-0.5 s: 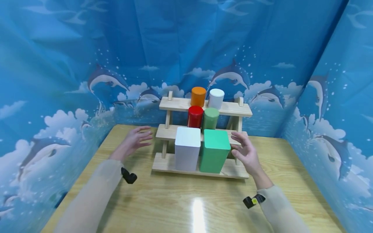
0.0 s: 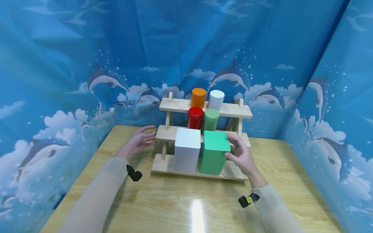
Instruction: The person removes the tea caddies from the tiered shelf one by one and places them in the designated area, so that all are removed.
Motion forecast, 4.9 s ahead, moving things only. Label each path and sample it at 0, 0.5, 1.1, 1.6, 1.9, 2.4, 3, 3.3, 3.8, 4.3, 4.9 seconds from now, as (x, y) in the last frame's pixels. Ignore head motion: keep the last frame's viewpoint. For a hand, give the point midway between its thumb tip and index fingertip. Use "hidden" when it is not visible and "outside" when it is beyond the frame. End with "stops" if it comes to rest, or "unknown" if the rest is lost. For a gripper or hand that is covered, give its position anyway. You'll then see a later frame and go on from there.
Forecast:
green rectangular tea caddy: (214, 151) (214, 151) (214, 151) (214, 152) (216, 152) (220, 158) (218, 161) (216, 164) (212, 167) (206, 173) (192, 175)
right hand: (226, 144) (224, 146) (223, 146) (223, 146) (225, 147) (230, 153) (228, 159) (226, 161) (221, 165) (215, 171) (202, 172)

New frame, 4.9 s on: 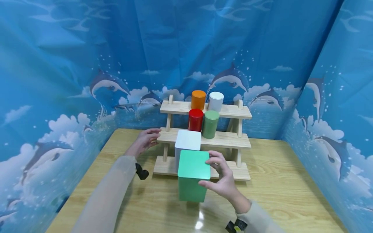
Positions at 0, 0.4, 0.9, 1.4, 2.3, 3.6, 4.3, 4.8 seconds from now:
green rectangular tea caddy: (194, 175) (185, 176) (174, 176) (167, 178) (162, 178) stops
right hand: (203, 172) (193, 174) (182, 174) (172, 177) (170, 180) (177, 177) (188, 173) (199, 167)

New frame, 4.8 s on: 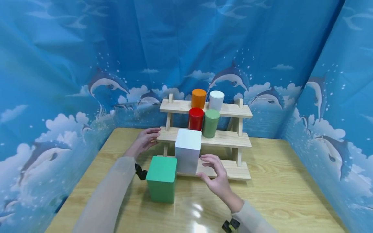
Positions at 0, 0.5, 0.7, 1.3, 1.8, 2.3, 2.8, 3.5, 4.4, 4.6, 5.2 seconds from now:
white rectangular tea caddy: (188, 151) (188, 151) (188, 151) (188, 151) (188, 151) (188, 150) (188, 151) (190, 152) (197, 158) (199, 159) (201, 167)
right hand: (199, 167) (208, 157) (210, 154) (205, 148) (199, 145) (194, 144) (192, 146) (194, 150) (202, 155) (203, 157) (206, 166)

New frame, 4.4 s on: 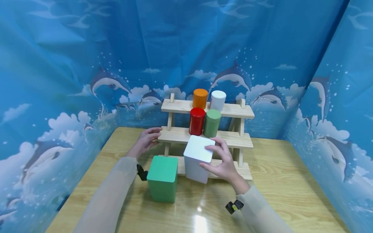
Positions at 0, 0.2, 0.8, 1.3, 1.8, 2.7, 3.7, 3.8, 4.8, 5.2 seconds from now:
white rectangular tea caddy: (198, 159) (200, 159) (201, 168) (198, 174) (194, 180) (191, 181) stops
right hand: (203, 156) (204, 157) (207, 167) (203, 175) (199, 181) (196, 182) (206, 174) (207, 171) (218, 156) (221, 149)

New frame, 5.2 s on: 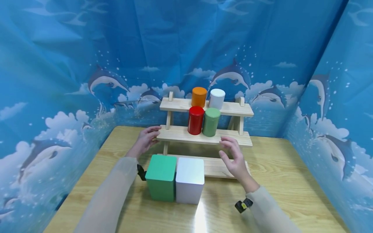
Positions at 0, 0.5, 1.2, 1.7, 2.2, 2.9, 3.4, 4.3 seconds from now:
light green cylindrical tea caddy: (211, 122) (211, 122) (211, 122) (211, 122) (211, 122) (211, 122) (211, 123) (215, 130)
right hand: (220, 148) (221, 139) (220, 126) (215, 119) (211, 116) (209, 116) (211, 119) (214, 128)

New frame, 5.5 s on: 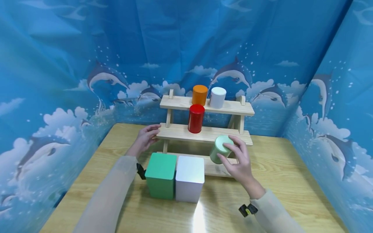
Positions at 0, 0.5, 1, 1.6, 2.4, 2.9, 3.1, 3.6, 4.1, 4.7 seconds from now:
light green cylindrical tea caddy: (221, 149) (222, 161) (221, 173) (215, 182) (212, 187) stops
right hand: (221, 149) (223, 161) (222, 173) (215, 184) (214, 187) (213, 188) (214, 186) (219, 177) (222, 167) (221, 159)

